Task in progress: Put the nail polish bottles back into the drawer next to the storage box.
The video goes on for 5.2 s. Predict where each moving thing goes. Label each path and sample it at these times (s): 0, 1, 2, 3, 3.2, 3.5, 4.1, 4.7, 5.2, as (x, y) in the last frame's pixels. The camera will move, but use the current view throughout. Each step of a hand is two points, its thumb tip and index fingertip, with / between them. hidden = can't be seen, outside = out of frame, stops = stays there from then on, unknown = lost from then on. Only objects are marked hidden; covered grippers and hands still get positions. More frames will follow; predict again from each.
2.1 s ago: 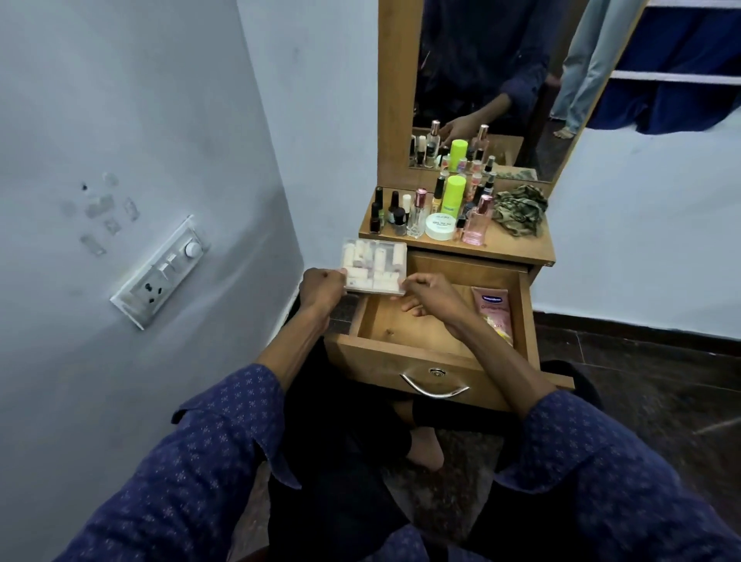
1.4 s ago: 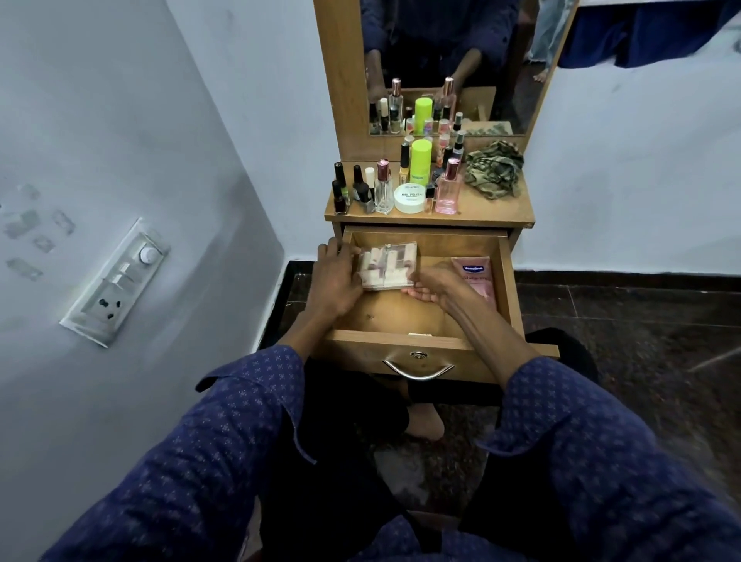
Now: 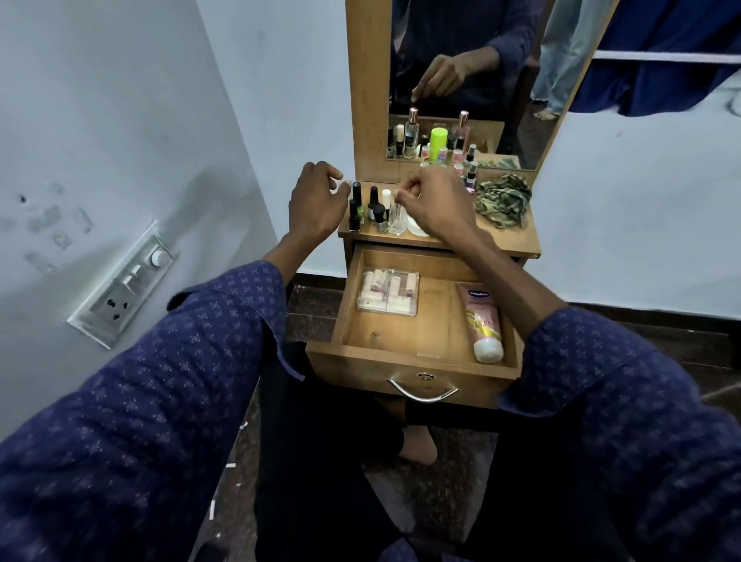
green nail polish bottle: (358, 203) hidden (386, 167) (362, 309) (358, 312) stops
yellow nail polish bottle: (419, 190) (419, 190) (424, 158) (382, 312) (372, 315) (369, 315) stops
left hand: (345, 179)/(339, 179) (353, 183)/(356, 188) (375, 146)/(378, 140) (360, 298)/(363, 291) (353, 301)/(359, 294) (355, 309)/(359, 298) (358, 315)/(360, 292) (352, 208)/(339, 193) (352, 211)/(346, 206)
right hand: (402, 190)/(400, 195) (424, 172)/(416, 169) (423, 123)/(436, 126) (381, 287)/(398, 292) (367, 297)/(380, 307) (370, 289)/(377, 314) (380, 290)/(379, 315) (389, 162)/(388, 168) (391, 188)/(386, 183)

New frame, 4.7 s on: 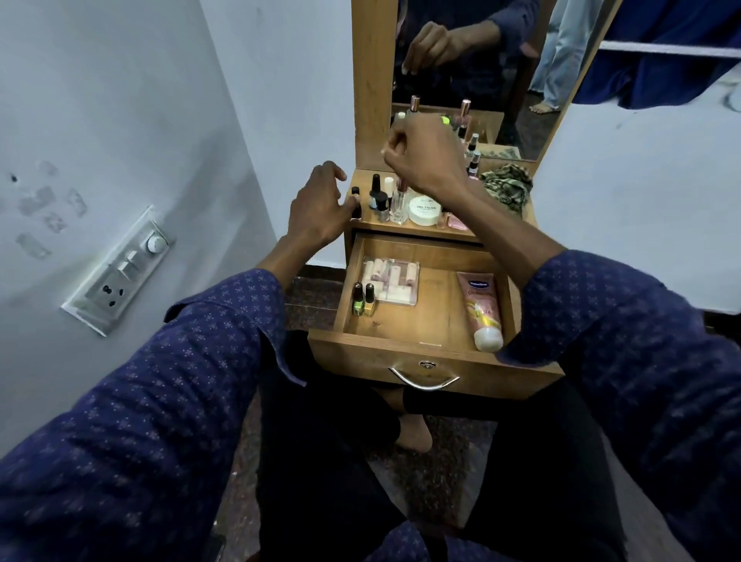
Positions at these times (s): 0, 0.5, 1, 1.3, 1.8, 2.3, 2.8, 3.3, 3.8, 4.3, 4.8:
dark nail polish with black cap: (355, 204) (354, 204) (348, 207) (347, 204) (361, 251) (358, 306) (357, 316) (357, 317) (356, 318) hidden hidden
dark nail polish with white cap: (389, 188) (388, 176) (387, 164) (384, 156) (392, 235) (377, 306) (372, 314) (369, 315) (366, 312) (371, 316) (366, 319)
left hand: (355, 195)/(342, 180) (354, 198)/(348, 194) (345, 194)/(340, 193) (335, 193)/(338, 188) (343, 236)/(348, 233) (352, 297)/(355, 289) (356, 308)/(356, 298) stops
right hand: (394, 148)/(393, 155) (394, 175)/(390, 170) (409, 143)/(397, 141) (403, 138)/(395, 130) (411, 224)/(390, 211) (399, 297)/(369, 294) (392, 317)/(368, 313) (398, 300)/(388, 301) (371, 327)/(377, 325) (379, 323)/(386, 326) (379, 325)/(380, 326)

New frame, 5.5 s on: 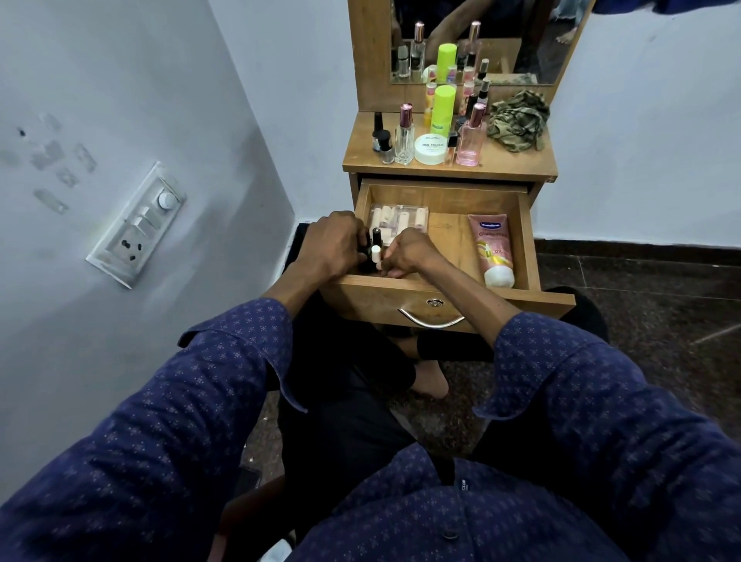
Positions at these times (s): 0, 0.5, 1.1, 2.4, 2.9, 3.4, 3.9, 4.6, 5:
blue-grey nail polish bottle: (377, 130) (377, 130) (377, 130) (385, 174) (391, 252) (387, 263) hidden hidden hidden
silver glitter nail polish bottle: (386, 146) (386, 146) (386, 146) (404, 196) (417, 251) (407, 261) (397, 262) hidden hidden
left hand: (362, 257)/(362, 247) (373, 257)/(366, 243) (369, 141)/(369, 137) (378, 164)/(378, 161) (395, 246)/(393, 235) (389, 260)/(388, 248) (400, 270)/(400, 244) (367, 269)/(360, 254) (361, 267)/(360, 254)
right hand: (380, 270)/(385, 264) (383, 272)/(390, 266) (416, 161)/(413, 157) (405, 182)/(417, 182) (416, 243)/(430, 243) (406, 251)/(419, 247) (398, 253)/(413, 255) (397, 267)/(378, 277) (394, 270)/(373, 281)

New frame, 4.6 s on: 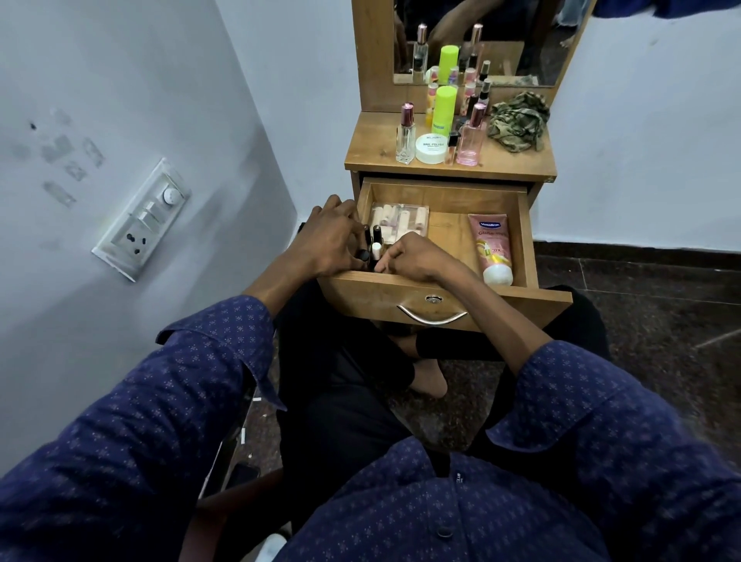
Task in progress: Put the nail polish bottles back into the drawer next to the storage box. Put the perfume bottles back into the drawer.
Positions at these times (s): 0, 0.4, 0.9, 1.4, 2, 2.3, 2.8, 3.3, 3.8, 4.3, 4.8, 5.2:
clear perfume bottle with pink cap: (405, 134) (405, 134) (405, 134) (405, 134) (405, 134) (405, 132) (429, 175) (442, 226) stops
tiny vial with black cap: (452, 147) (452, 147) (452, 147) (452, 147) (452, 147) (454, 142) (455, 179) (464, 237) stops
left hand: (367, 265)/(361, 251) (361, 263)/(360, 251) (363, 267)/(360, 252) (399, 186)/(388, 187) (424, 133)/(393, 118) (410, 138)/(394, 135) (435, 179)/(421, 178) (433, 233)/(434, 227) (421, 231)/(429, 222) (413, 143)/(404, 140) (415, 130)/(408, 116) (408, 133)/(404, 118)
right hand: (397, 264)/(378, 273) (393, 267)/(373, 277) (392, 265)/(377, 275) (435, 184)/(429, 187) (450, 144)/(459, 116) (452, 141)/(457, 125) (457, 176)/(462, 163) (469, 231)/(471, 223) (466, 227)/(471, 220) (504, 113)/(503, 123) (480, 104)/(470, 88) (513, 103)/(505, 96)

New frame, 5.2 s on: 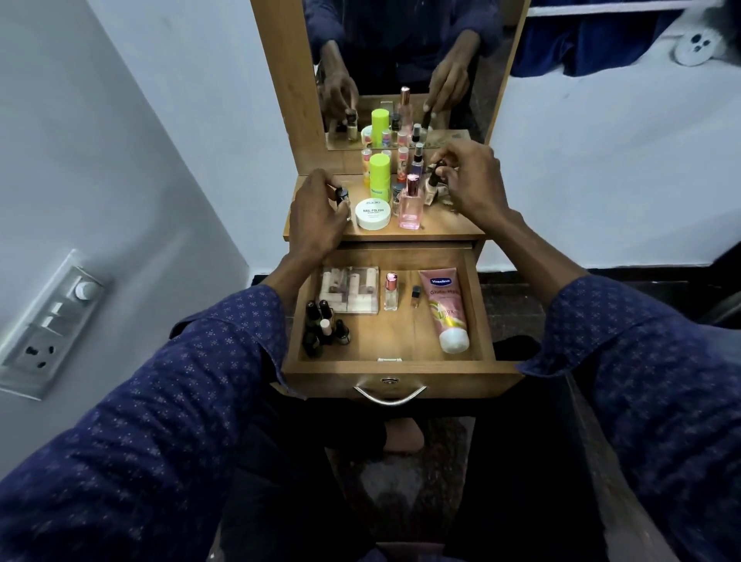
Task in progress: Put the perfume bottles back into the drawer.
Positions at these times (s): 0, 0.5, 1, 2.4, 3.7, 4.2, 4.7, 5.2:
small glass bottle with wide black cap: (343, 202) (363, 247) (342, 311) (324, 319) (323, 321) (324, 323) hidden hidden
beige nail polish with black cap: (432, 188) (441, 228) (367, 306) (360, 300) (336, 319) (338, 316) stops
left hand: (345, 205)/(338, 191) (358, 248)/(356, 230) (338, 316)/(338, 298) (322, 353)/(322, 339) (314, 349)/(324, 340) (315, 350)/(321, 338) (339, 335)/(328, 323) (381, 234)/(372, 234)
right hand: (445, 170)/(437, 165) (455, 205)/(449, 196) (360, 287)/(377, 280) (370, 282)/(373, 291) (353, 342)/(334, 355) (359, 338)/(358, 341) (368, 324)/(361, 331) (427, 215)/(420, 220)

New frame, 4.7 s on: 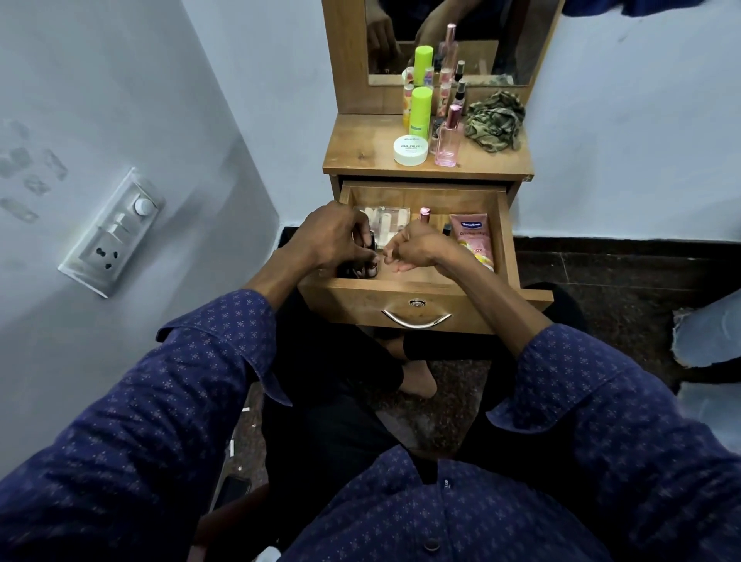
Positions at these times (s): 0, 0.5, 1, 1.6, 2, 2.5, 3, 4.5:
small clear bottle with dark cap: (435, 137) hidden hidden (434, 140) (399, 209) (376, 263) (370, 265) hidden
pink perfume bottle: (448, 141) (448, 141) (450, 140) (456, 152) (423, 216) (403, 256) (399, 254) (389, 252)
left hand: (372, 259)/(363, 248) (420, 163)/(411, 164) (434, 124)/(443, 105) (437, 139)/(432, 129) (396, 209)/(391, 199) (376, 271)/(373, 257) (372, 277)/(364, 266) (377, 275)/(366, 258)
right hand: (399, 255)/(392, 262) (467, 144)/(459, 149) (447, 140)/(460, 119) (455, 150)/(466, 137) (418, 214)/(431, 200) (398, 253)/(408, 248) (393, 254)/(407, 252) (394, 273)/(396, 272)

